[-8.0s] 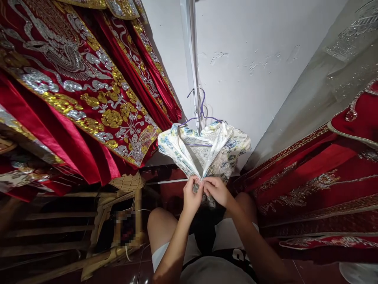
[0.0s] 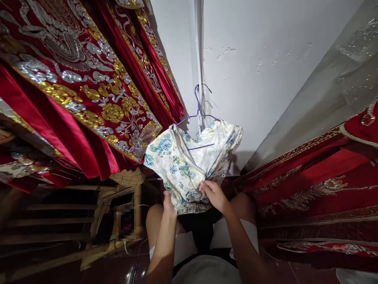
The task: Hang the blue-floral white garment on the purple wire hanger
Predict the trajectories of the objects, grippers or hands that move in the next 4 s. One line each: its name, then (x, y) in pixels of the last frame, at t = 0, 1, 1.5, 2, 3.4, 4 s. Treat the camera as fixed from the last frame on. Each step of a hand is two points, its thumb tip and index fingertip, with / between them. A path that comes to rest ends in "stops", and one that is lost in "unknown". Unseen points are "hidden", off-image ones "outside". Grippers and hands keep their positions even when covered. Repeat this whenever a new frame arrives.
blue-floral white garment: (193, 166) (202, 160) (200, 160) (206, 160) (199, 166) (207, 160)
left hand: (176, 184)/(180, 182) (204, 179)/(206, 181) (187, 127)/(188, 128) (179, 159)/(180, 162) (166, 156)/(166, 161) (170, 130)/(176, 127)
right hand: (201, 183)/(200, 192) (199, 127)/(197, 137) (202, 144)/(203, 152) (204, 176)/(204, 186) (215, 142)/(219, 147) (248, 134)/(248, 132)

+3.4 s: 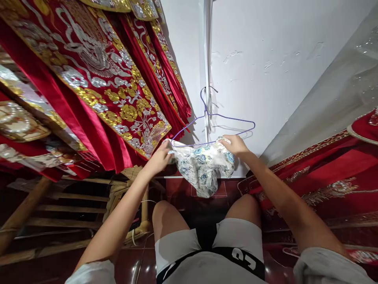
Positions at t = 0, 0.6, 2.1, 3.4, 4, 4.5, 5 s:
blue-floral white garment: (204, 164) (213, 159) (210, 160) (203, 160) (205, 159) (201, 160) (211, 154)
purple wire hanger: (208, 124) (206, 121) (205, 118) (228, 119) (209, 121) (210, 122) (212, 118)
left hand: (174, 154)/(173, 158) (178, 129)/(184, 126) (174, 129)/(173, 134) (187, 155)/(198, 155) (195, 180)/(193, 173) (198, 185)/(196, 178) (211, 181)/(212, 183)
right hand: (220, 141)/(225, 146) (254, 135)/(254, 132) (242, 142)/(234, 142) (248, 147)/(253, 130) (207, 173)/(204, 158) (210, 175)/(211, 185) (213, 147)/(212, 152)

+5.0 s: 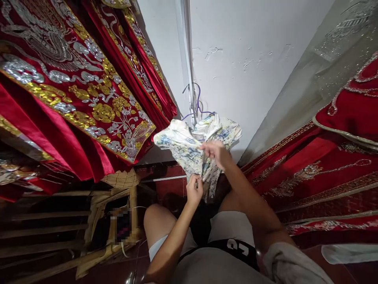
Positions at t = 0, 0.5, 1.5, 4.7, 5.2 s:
blue-floral white garment: (199, 151) (203, 155) (206, 169) (186, 189) (192, 163)
left hand: (201, 179)/(202, 180) (198, 149)/(196, 138) (190, 149)/(191, 154) unknown
right hand: (200, 145)/(200, 150) (199, 127)/(200, 137) (209, 170)/(209, 174) (219, 242)/(204, 167) (209, 179)/(205, 179)

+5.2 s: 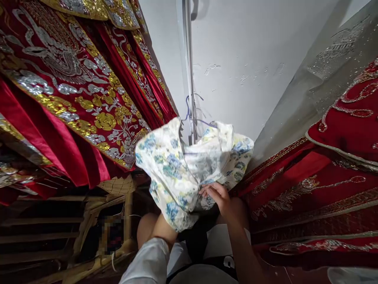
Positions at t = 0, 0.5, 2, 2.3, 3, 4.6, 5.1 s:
blue-floral white garment: (189, 172) (184, 168) (191, 165) (183, 158) (196, 193) (205, 169) (203, 164)
right hand: (205, 189)/(202, 189) (192, 188)/(195, 199) (192, 145)/(190, 152) (191, 167)/(189, 174) unknown

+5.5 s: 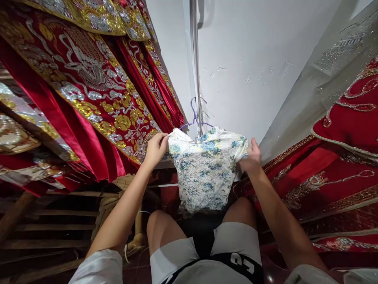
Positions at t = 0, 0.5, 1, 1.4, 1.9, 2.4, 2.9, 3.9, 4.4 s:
blue-floral white garment: (206, 166) (188, 190) (189, 168) (188, 162) (195, 164) (197, 163) (208, 158) (201, 157) (208, 167)
purple wire hanger: (196, 125) (151, 149) (208, 130) (196, 125) (200, 127) (200, 127) (202, 125) stops
left hand: (167, 137)/(170, 137) (152, 129)/(162, 144) (181, 146)/(188, 148) (181, 175)/(176, 169) (193, 188)/(189, 179) (196, 188)/(190, 177) (206, 186)/(206, 190) (168, 130)/(171, 133) (178, 161)/(179, 164)
right hand: (248, 134)/(234, 135) (198, 181)/(188, 159) (229, 156)/(233, 134) (218, 150)/(219, 129) (202, 177)/(203, 185) (205, 182)/(211, 188) (209, 168)/(209, 173) (206, 153)/(210, 161) (210, 176)/(211, 183)

